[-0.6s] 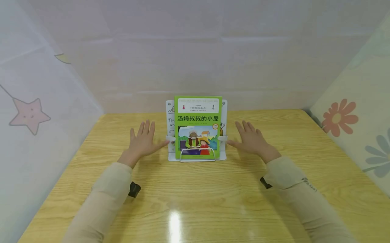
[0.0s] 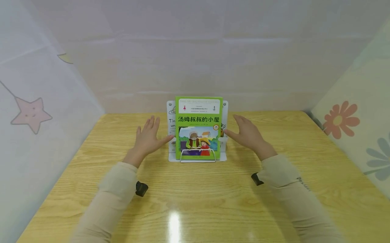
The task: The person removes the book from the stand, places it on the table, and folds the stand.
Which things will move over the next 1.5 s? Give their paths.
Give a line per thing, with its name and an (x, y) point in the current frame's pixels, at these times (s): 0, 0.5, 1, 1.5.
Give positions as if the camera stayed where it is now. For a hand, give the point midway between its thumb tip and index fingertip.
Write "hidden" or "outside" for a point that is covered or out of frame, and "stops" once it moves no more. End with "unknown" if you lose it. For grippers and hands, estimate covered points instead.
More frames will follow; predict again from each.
left hand: (169, 126) (172, 124) (178, 124) (180, 123)
right hand: (233, 123) (227, 124) (224, 126) (222, 125)

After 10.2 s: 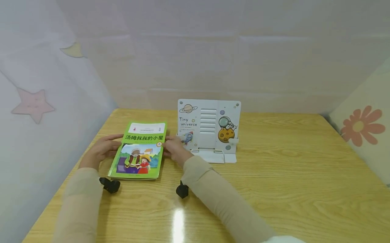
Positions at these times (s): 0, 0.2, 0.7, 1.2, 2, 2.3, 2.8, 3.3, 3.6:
left hand: (124, 139) (126, 139) (127, 139) (127, 141) (125, 141) (124, 140) (121, 136) (123, 131) (128, 128)
right hand: (166, 142) (166, 144) (168, 143) (167, 144) (165, 145) (166, 146) (162, 143) (166, 136) (173, 131)

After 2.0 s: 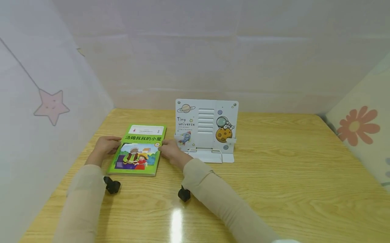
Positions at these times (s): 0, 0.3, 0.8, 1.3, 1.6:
left hand: (122, 141) (122, 140) (118, 136) (121, 131) (125, 128)
right hand: (163, 146) (164, 146) (159, 143) (164, 136) (171, 131)

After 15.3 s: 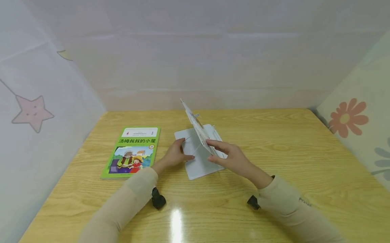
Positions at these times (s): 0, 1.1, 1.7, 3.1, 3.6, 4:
white folding book stand: (200, 142) (201, 141) (203, 141) (209, 141) stops
right hand: (212, 151) (212, 149) (217, 147) (228, 143) stops

